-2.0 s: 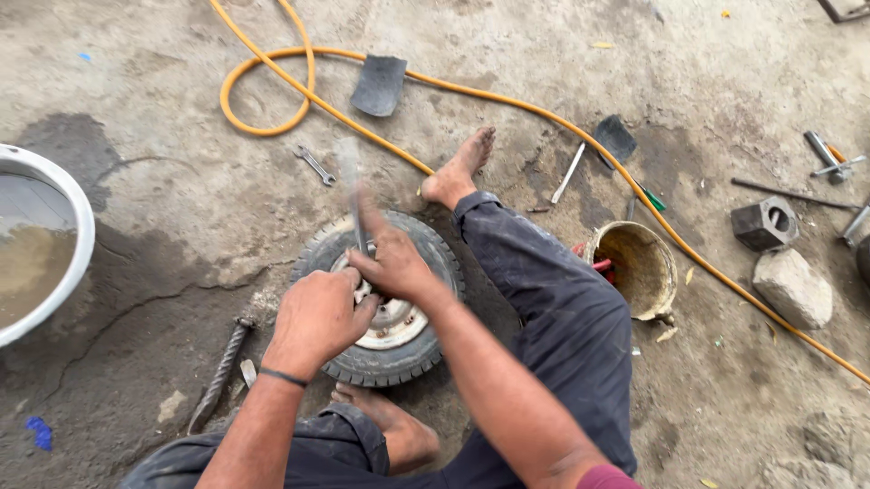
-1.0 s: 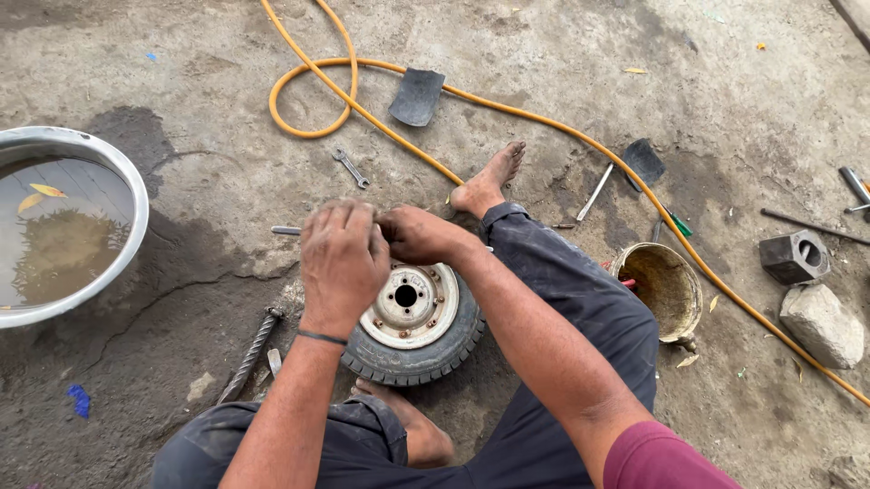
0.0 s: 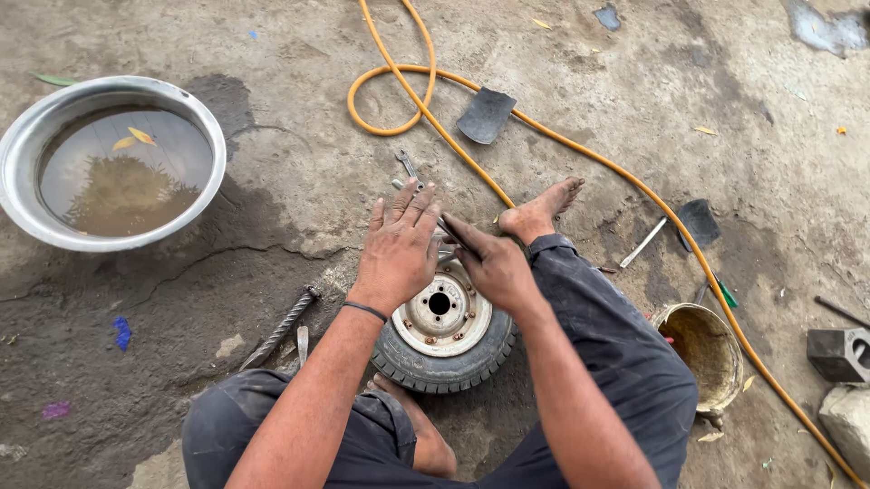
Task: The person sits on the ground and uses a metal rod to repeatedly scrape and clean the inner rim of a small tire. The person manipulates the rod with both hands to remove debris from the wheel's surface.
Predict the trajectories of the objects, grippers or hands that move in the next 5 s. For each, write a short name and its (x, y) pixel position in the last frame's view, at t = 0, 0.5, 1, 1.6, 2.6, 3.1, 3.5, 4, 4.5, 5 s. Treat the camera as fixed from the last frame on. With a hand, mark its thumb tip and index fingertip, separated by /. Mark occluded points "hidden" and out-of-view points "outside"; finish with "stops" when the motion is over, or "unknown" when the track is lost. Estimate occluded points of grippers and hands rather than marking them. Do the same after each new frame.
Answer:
metal T-handle socket wrench: (443, 228) (442, 246) (450, 246) (456, 258) (479, 238) (474, 235) (458, 218) (475, 229) (499, 276) (493, 325)
left hand: (439, 240)/(439, 204) (420, 254)/(418, 251) (473, 307)/(453, 300) (450, 267)/(426, 259) (494, 237)/(473, 243) (491, 232)/(481, 242) (477, 217)/(467, 237) (502, 245)/(490, 255) (506, 277)/(487, 277) (495, 315)/(496, 304)
right hand: (451, 254)/(448, 216) (491, 204)/(563, 195) (441, 263)/(453, 211) (495, 205)/(493, 191) (334, 252)/(361, 238) (485, 193)/(499, 216) (451, 302)/(481, 309) (466, 284)/(482, 302) (524, 257)/(519, 283) (497, 309)/(504, 302)

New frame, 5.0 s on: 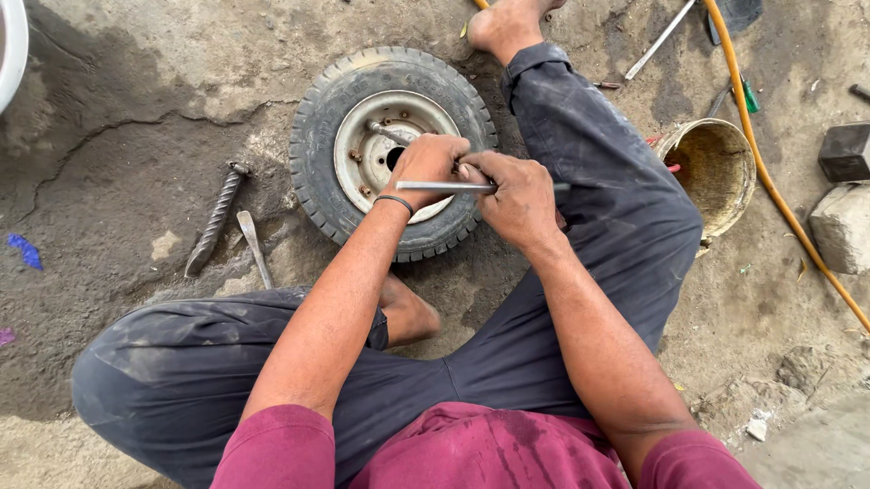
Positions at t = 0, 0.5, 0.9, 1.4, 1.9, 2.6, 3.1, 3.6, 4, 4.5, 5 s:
metal T-handle socket wrench: (459, 185) (488, 165) (532, 160) (806, 323) (579, 429) hidden hidden hidden hidden hidden hidden
left hand: (464, 168)/(465, 156) (343, 160)/(341, 158) (388, 307)/(356, 271) (414, 324)/(398, 309) (451, 297)/(445, 289) (347, 148)/(356, 139) (355, 135)/(357, 132) (350, 154)/(352, 150) (353, 151)/(352, 149) (360, 175)/(358, 175) (358, 180)/(359, 182)
right hand: (460, 169)/(470, 158) (490, 157)/(491, 175) (526, 147)/(517, 160) (860, 329)/(810, 323) (603, 405)/(596, 417) (422, 122)/(423, 109) (437, 145)/(433, 144) (405, 118)/(402, 115) (380, 122)/(390, 120) (428, 163)/(431, 153) (427, 159)/(419, 157)

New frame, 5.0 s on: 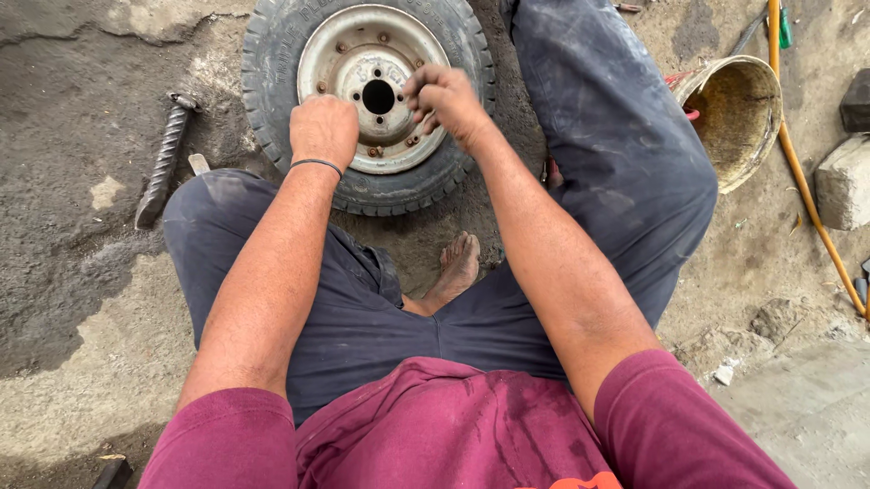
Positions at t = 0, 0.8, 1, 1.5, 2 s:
handful of small rusty nuts: hidden hidden hidden (429, 143) outside
left hand: (341, 121)/(342, 123) (373, 140)/(374, 143) (378, 139)/(376, 138) (435, 133)/(438, 129) (383, 60)/(380, 76)
right hand: (421, 100)/(413, 97) (412, 129)/(417, 123) (408, 112)/(415, 112) (434, 102)/(412, 105) outside

